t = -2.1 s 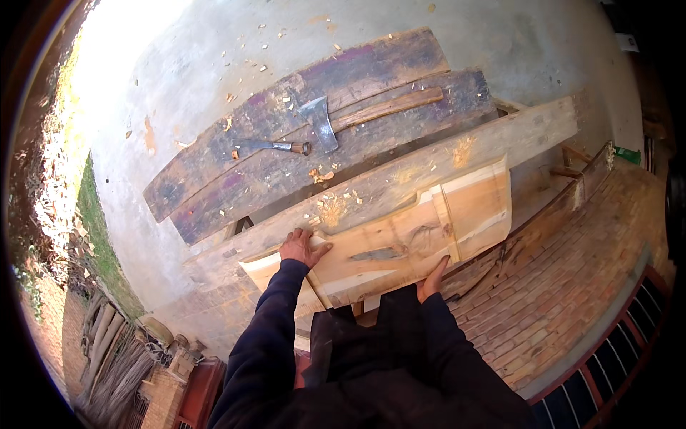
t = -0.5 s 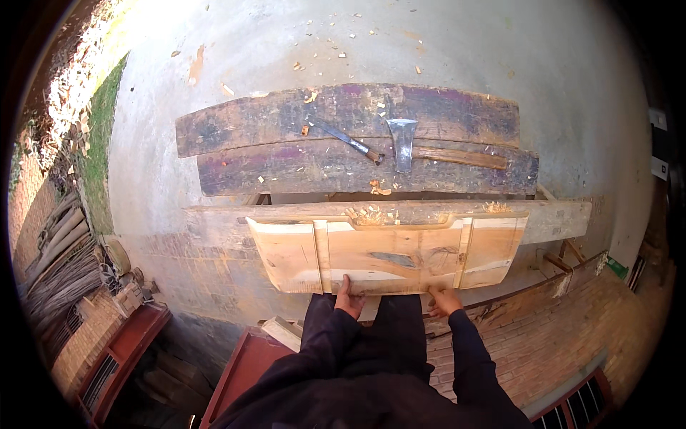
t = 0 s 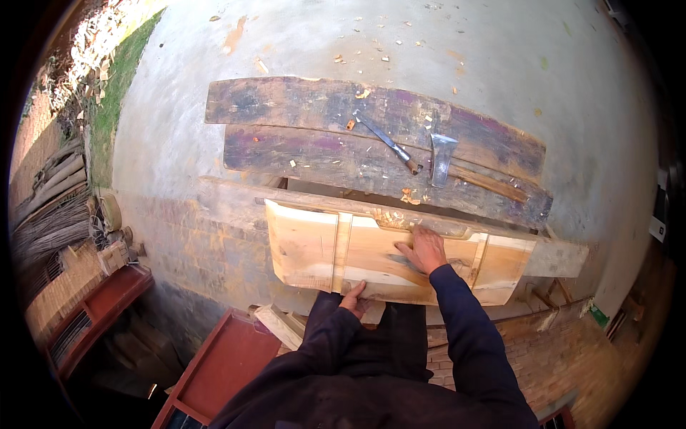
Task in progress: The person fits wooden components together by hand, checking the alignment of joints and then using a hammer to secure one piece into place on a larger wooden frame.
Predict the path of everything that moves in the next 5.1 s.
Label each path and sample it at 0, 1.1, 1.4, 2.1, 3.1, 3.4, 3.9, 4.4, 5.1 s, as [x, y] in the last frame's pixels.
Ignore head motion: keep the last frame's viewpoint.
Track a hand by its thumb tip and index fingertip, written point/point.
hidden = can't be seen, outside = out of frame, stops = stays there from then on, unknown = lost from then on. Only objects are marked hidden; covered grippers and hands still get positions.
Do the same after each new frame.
long grooved wooden board: [394, 261] [346, 204] [333, 189] [333, 193] [325, 180] [329, 178] [329, 184] [329, 192] [314, 167]
metal chisel: [390, 144] [390, 144] [390, 144] [390, 144] [390, 144] [392, 143] [478, 248] [435, 303] [439, 263]
left hand: [363, 282]/[366, 279] [299, 223]/[304, 218] [277, 178]/[285, 179] [281, 171]/[285, 179] [261, 156]/[266, 173] [265, 154]/[273, 173] [292, 149]/[269, 134] [366, 138]/[360, 127] [304, 114]/[304, 95]
right hand: [400, 243]/[415, 235] [359, 201]/[386, 202] [350, 182]/[373, 178] [407, 219]/[415, 215] [404, 181]/[412, 177] [400, 153]/[404, 150] [467, 245]/[463, 249] [452, 292]/[443, 286] [437, 256]/[429, 257]

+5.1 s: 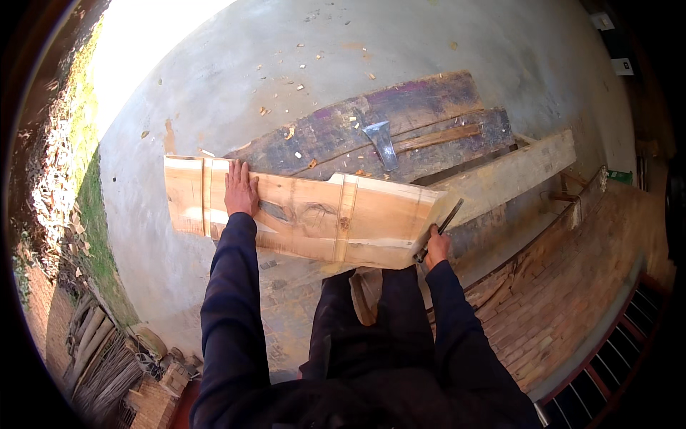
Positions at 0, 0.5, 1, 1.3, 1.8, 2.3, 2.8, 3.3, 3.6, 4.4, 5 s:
long grooved wooden board: [289, 214] [285, 205] [293, 194] stops
metal chisel: [441, 230] [433, 251] [489, 290] [537, 266] [532, 258] [528, 263] [522, 267] hidden hidden hidden hidden
short pale wooden block: [356, 355] [356, 355] [356, 355] [356, 355] [356, 355] [356, 355] [356, 355] [356, 355] [341, 348] [425, 277] [348, 256]
left hand: [255, 178]/[246, 163] [245, 173]/[234, 161] [391, 163]/[394, 143] [394, 240]/[399, 225] [399, 280]/[397, 268] [381, 272]/[377, 263] [385, 269]/[382, 260] [358, 283]/[356, 273] [351, 304]/[348, 293] [403, 345]/[409, 321] [334, 323]/[342, 312]
right hand: [435, 225]/[430, 230] [431, 245]/[423, 247] [486, 284]/[485, 286] [531, 268]/[533, 268] [526, 265]/[528, 265] [519, 273]/[520, 272] [493, 310]/[492, 310] [362, 354]/[358, 372] [365, 355]/[371, 373] [484, 333]/[486, 313] [356, 287]/[343, 278]

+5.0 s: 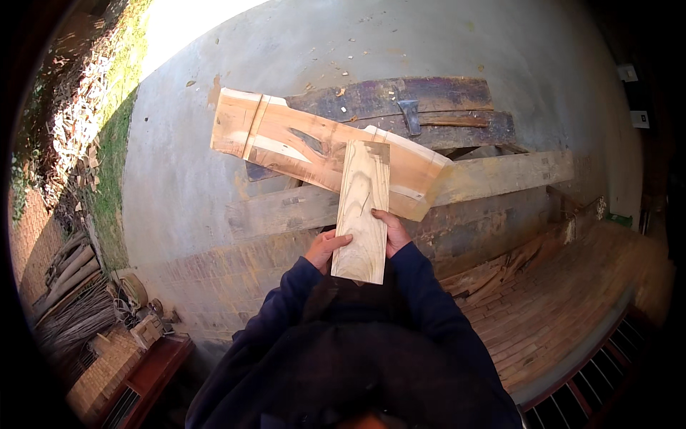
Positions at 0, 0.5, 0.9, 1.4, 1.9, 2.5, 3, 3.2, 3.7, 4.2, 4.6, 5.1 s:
long grooved wooden board: [324, 150] [324, 150] [324, 150] [324, 150] [324, 150] [324, 150] [324, 150] [313, 146] [308, 145] [311, 151] [309, 150] [309, 158]
short pale wooden block: [362, 211] [386, 204] [397, 205] [413, 195] [400, 202] [336, 162] [301, 154] [299, 146] [310, 151] [301, 146] [284, 133] [253, 66]
left hand: [349, 237]/[357, 234] [380, 254]/[375, 229] [394, 255]/[388, 225] [353, 250]/[347, 241] [367, 245]/[362, 247] [350, 236]/[329, 204] [295, 213]/[288, 195] [288, 202]/[282, 189] [294, 202]/[286, 192] [293, 197]/[283, 191] [282, 192]/[272, 181] [253, 106]/[244, 102]
right hand: [375, 211]/[363, 206] [405, 201]/[385, 199] [417, 209]/[397, 202] [410, 209]/[411, 198] [398, 220]/[402, 210] [335, 198]/[349, 189] [320, 179]/[332, 166] [340, 141]/[346, 124] [333, 137]/[344, 123] stops

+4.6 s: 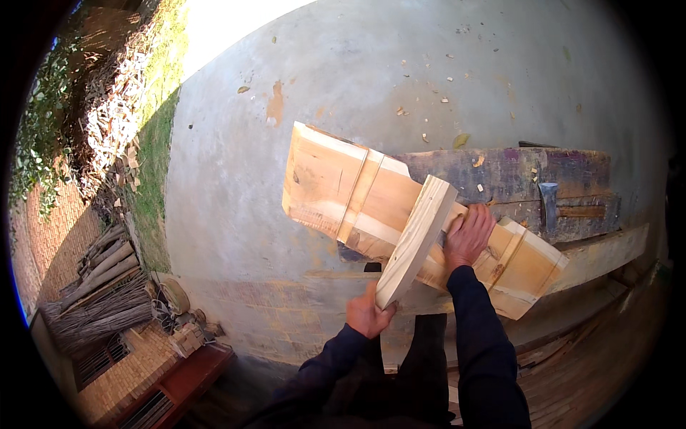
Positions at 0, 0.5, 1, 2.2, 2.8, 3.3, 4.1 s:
long grooved wooden board: [413, 217] [419, 226] [421, 228] [422, 230] [422, 231] [422, 230] [417, 234]
short pale wooden block: [416, 242] [357, 124] [377, 102] [387, 99] [357, 155] [358, 155] [310, 152]
left hand: [395, 302]/[381, 284] [355, 172]/[339, 162] [365, 159]/[348, 151] [375, 148]/[356, 140] [351, 213]/[333, 201] [352, 211]/[332, 198] [332, 219]/[317, 199]
right hand: [462, 218]/[472, 207] [461, 218]/[471, 207] [460, 218]/[471, 207] [458, 219]/[470, 207] [459, 217]/[471, 207] [460, 218]/[471, 206] [458, 229]/[470, 222]

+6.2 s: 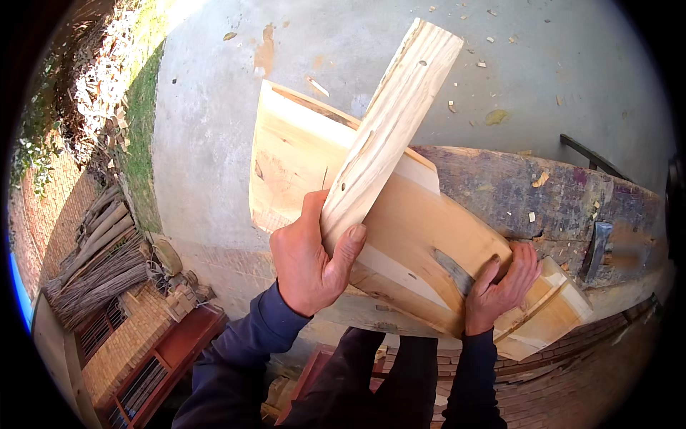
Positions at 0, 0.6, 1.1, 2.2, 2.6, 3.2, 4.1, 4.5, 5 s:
long grooved wooden board: [423, 241] [412, 230] [412, 230] [412, 230] [422, 237] [439, 249] [471, 264] stops
short pale wooden block: [388, 134] [386, 188] [406, 201] [390, 195] [400, 125] [376, 132] [335, 107] [354, 130] [370, 171]
short pale wooden block: hidden hidden hidden hidden hidden hidden [451, 418] [433, 391] [433, 420]
left hand: [368, 219]/[343, 194] [399, 299]/[397, 285] [408, 288]/[411, 279] [363, 309]/[349, 304] [365, 209]/[349, 119] [346, 225]/[316, 182] [317, 155]/[282, 124] [333, 182]/[296, 141] [412, 420]/[433, 401]
right hand: [503, 257]/[518, 242] [467, 273]/[503, 216] [274, 106]/[329, 68] [352, 100]/[366, 55] [453, 235]/[477, 204] [439, 244]/[469, 213] [466, 380]/[475, 379] [429, 376]/[421, 390] [426, 400]/[420, 389]

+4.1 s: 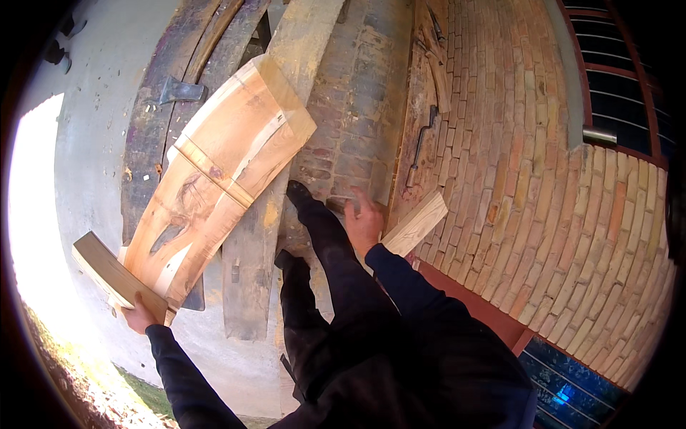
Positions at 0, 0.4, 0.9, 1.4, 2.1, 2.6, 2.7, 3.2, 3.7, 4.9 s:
short pale wooden block: [416, 224] [411, 228] [417, 246] [332, 287] [215, 182] [133, 123] [126, 124] [119, 122] [124, 117] [242, 116]
left hand: [135, 293]/[125, 303] [142, 291]/[120, 302] [404, 273]/[386, 242] [328, 317]/[314, 269] [164, 210]/[143, 212] [167, 211]/[147, 213] [167, 211]/[147, 212] [166, 209]/[147, 211] [166, 210]/[147, 211] [159, 217]/[144, 211]
right hand: [350, 206]/[356, 193] [397, 227]/[426, 234] [413, 241]/[404, 242] [378, 267]/[370, 234] [268, 193]/[273, 180] [176, 112]/[187, 104] [167, 110]/[181, 100] [154, 104]/[173, 89] [155, 96]/[174, 81] [272, 145]/[291, 140]

